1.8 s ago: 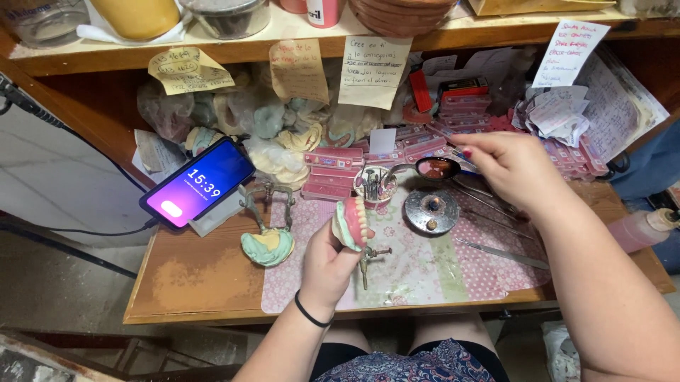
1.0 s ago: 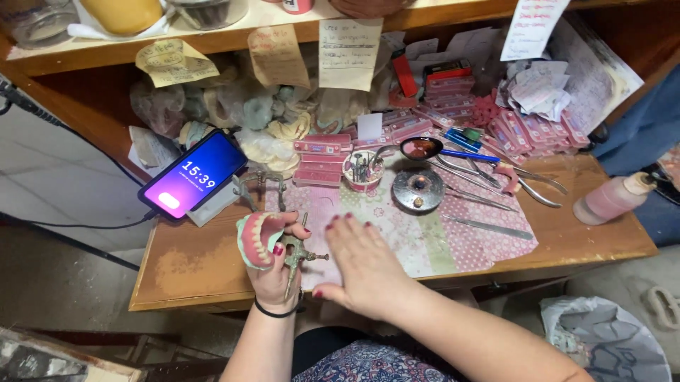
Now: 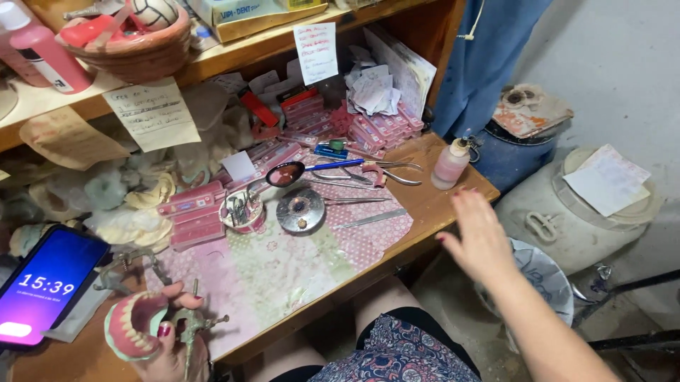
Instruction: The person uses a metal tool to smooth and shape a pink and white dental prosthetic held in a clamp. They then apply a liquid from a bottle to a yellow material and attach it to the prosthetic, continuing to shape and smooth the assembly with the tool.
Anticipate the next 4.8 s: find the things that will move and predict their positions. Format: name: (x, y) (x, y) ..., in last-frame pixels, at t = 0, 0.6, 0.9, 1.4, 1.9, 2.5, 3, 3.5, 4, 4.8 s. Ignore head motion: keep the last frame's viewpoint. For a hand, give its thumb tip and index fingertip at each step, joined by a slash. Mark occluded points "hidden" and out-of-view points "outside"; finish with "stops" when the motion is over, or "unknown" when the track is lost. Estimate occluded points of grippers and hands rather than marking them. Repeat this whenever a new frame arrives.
upper denture on green cast with metal articulator arm: (138, 325) (89, 361) outside outside (70, 367) (66, 372) stops
yellow and green dental cast on metal articulator frame: (130, 276) (130, 276) (130, 276) (131, 328) (231, 303) (235, 288) (235, 288) (235, 288) (253, 292) (265, 291)
pink wax lower denture with white teeth: (374, 173) (374, 173) (374, 173) (374, 173) (374, 173) (374, 173) (378, 164) (269, 276) (277, 285) (282, 290)
left hand: (171, 321)/(174, 289) (128, 344)/(125, 327) outside outside (92, 371)/(56, 368) outside (152, 346)/(121, 336) (260, 299)/(254, 286) (259, 310)/(261, 296) (265, 311)/(266, 301)
right hand: (438, 234)/(453, 194) (471, 187)/(483, 212) (303, 289)/(296, 256) (140, 267)/(157, 281) (224, 242)/(247, 257) (336, 207)/(325, 195) (380, 182)/(376, 173) (268, 297)/(263, 286) (292, 276)/(276, 266) (301, 276)/(287, 284)

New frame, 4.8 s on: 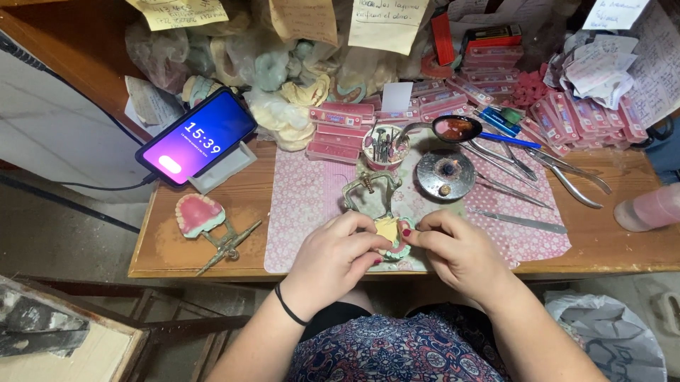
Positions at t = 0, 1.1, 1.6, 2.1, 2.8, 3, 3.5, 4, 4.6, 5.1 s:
yellow and green dental cast on metal articulator frame: (389, 236) (376, 218) stops
pink wax lower denture with white teeth: (396, 241) (378, 224) (343, 200) (373, 204) (372, 194) (375, 194) (373, 192) (369, 191) (370, 190) (347, 192)
pink bottle with wick and nozzle top: (649, 208) (649, 208) (649, 208) (545, 218) (415, 227) (411, 228) (412, 231) (421, 230) (424, 233) (632, 194)
left hand: (380, 254)/(386, 246) (378, 235)/(380, 223) (350, 226)/(345, 210) (364, 202)/(362, 195) (354, 202)/(351, 193) (356, 203)/(351, 194) (356, 200)/(350, 192) (352, 199)/(345, 190) (352, 198)/(346, 190) (331, 198)/(334, 177)
right hand: (426, 238)/(408, 239) (392, 237)/(395, 199) (661, 211)/outside (517, 230)/(571, 208) (402, 252)/(424, 207) (399, 250)/(419, 209) (400, 253)/(416, 214) (410, 250)/(426, 213) (421, 250)/(430, 218) (603, 199)/(655, 181)

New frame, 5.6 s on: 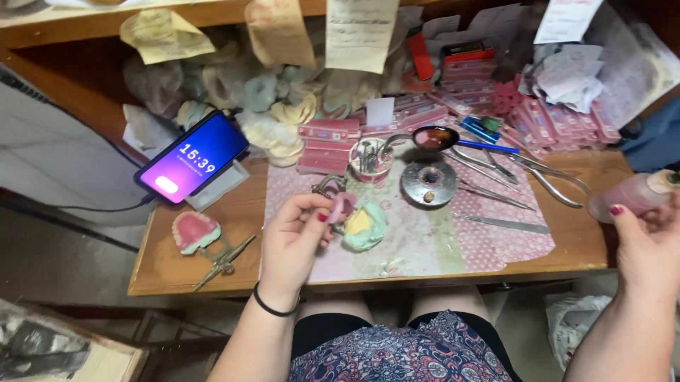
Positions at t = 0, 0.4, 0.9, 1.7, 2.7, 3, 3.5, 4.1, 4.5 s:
pink wax lower denture with white teeth: (339, 209) (366, 217) (371, 223) (371, 219) (372, 219) (370, 218) (369, 220) (365, 230) (362, 233)
pink bottle with wick and nozzle top: (632, 197) (618, 202) stops
left hand: (326, 215)/(331, 204) (358, 242)/(367, 226) (360, 247)/(367, 235) (360, 248)/(372, 235) (357, 248)/(371, 232) (355, 250)/(372, 231) (360, 248)/(367, 238) (357, 250)/(360, 229) (349, 257)/(339, 226)
right hand: (616, 203)/(656, 180) (504, 232)/(524, 219) (396, 229)/(378, 211) (405, 232)/(375, 222) (410, 231)/(374, 216) (407, 235)/(375, 218) (404, 237)/(372, 221) (397, 236)/(369, 221) (375, 257)/(374, 181)

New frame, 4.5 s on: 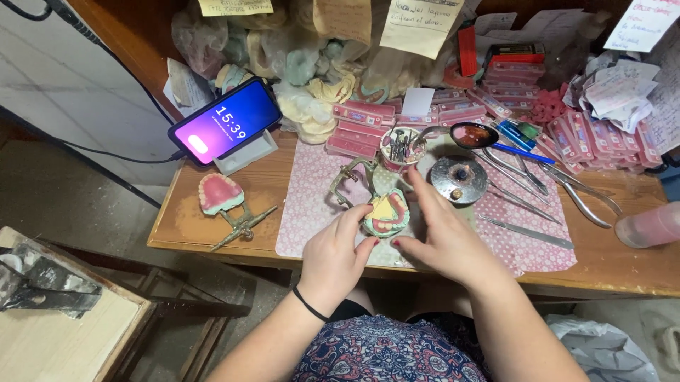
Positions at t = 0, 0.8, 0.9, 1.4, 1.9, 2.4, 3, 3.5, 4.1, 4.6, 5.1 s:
yellow and green dental cast on metal articulator frame: (386, 213) (386, 219) (384, 218) (390, 222) (393, 231) (302, 200) (365, 220) (385, 217) (400, 214) (399, 213) (391, 213)
pink wax lower denture with white teeth: (391, 219) (396, 237) (394, 237) (403, 232) (358, 222) (308, 210) (373, 226) (390, 219) (393, 216) stops
left hand: (372, 241)/(369, 208) (387, 252)/(351, 191) (383, 247)/(349, 181) (379, 253)/(365, 201) (367, 253)/(376, 215) (308, 225)/(295, 205) (372, 244)/(346, 191) (382, 234)/(351, 210) (377, 236)/(373, 229) (377, 234)/(381, 225) (367, 231)/(369, 234)
right hand: (401, 245)/(411, 168) (398, 246)/(430, 203) (396, 253)/(427, 200) (415, 241)/(429, 200) (416, 246)/(431, 202) (380, 264)/(400, 211) (348, 321)/(337, 314) (466, 260)/(459, 250) (669, 232)/outside (632, 225)/outside (622, 222)/outside

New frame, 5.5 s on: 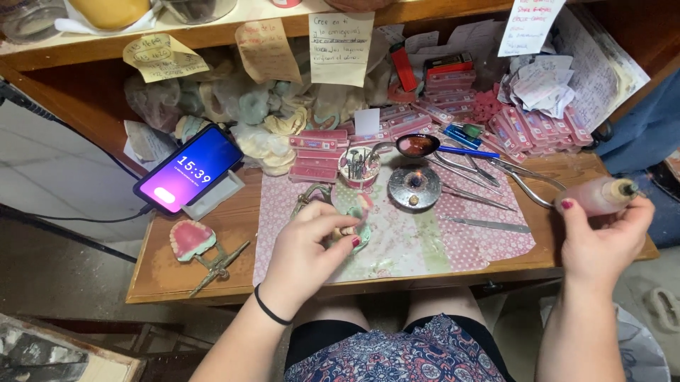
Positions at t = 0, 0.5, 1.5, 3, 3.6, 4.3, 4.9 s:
pink wax lower denture with white teeth: (357, 216) (354, 204) (360, 202) (319, 210) (354, 218) (358, 230) (352, 238)
pink bottle with wick and nozzle top: (595, 197) (420, 242) (407, 237) (612, 191) (578, 194) stops
left hand: (351, 241)/(359, 225) (368, 220)/(361, 211) (373, 219)/(361, 215) (334, 230)/(331, 211) (346, 241)/(342, 236) (350, 247)/(352, 238) (350, 252)/(351, 232)
right hand: (569, 199)/(617, 196) (406, 265)/(426, 220) (396, 251)/(412, 219) (591, 204)/(644, 179) (390, 226)/(390, 213) (368, 241)/(359, 220) (362, 243)/(357, 236)

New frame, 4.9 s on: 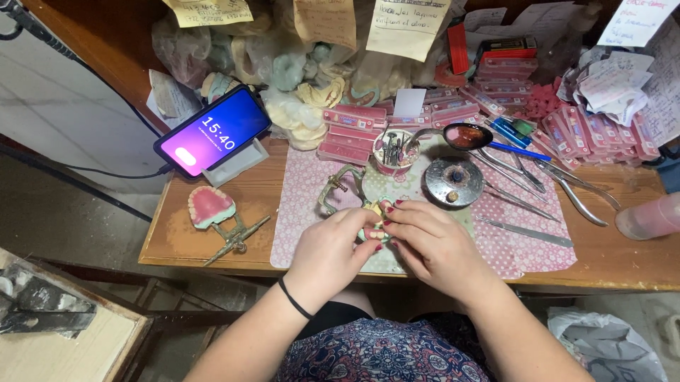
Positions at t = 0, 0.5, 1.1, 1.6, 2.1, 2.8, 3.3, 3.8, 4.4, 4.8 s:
pink wax lower denture with white teeth: (379, 230) (380, 231) (382, 230) (386, 228) (384, 230) (383, 231) (383, 231) (387, 217) (386, 224) (375, 236)
left hand: (373, 244)/(378, 222) (374, 243)/(378, 228) (375, 241)/(377, 225) (374, 237)/(371, 235) (372, 243)/(364, 232) (375, 238)/(368, 230) (376, 242)/(371, 222) (389, 239)/(389, 222) (374, 244)/(379, 235) (359, 259)/(325, 207)
right hand: (390, 237)/(385, 229) (390, 235)/(388, 233) (393, 231)/(387, 230) (393, 232)/(390, 226) (394, 233)/(391, 228) (395, 236)/(391, 227) (394, 237)/(392, 226) (397, 236)/(396, 202) (390, 253)/(394, 190) (382, 252)/(384, 201)

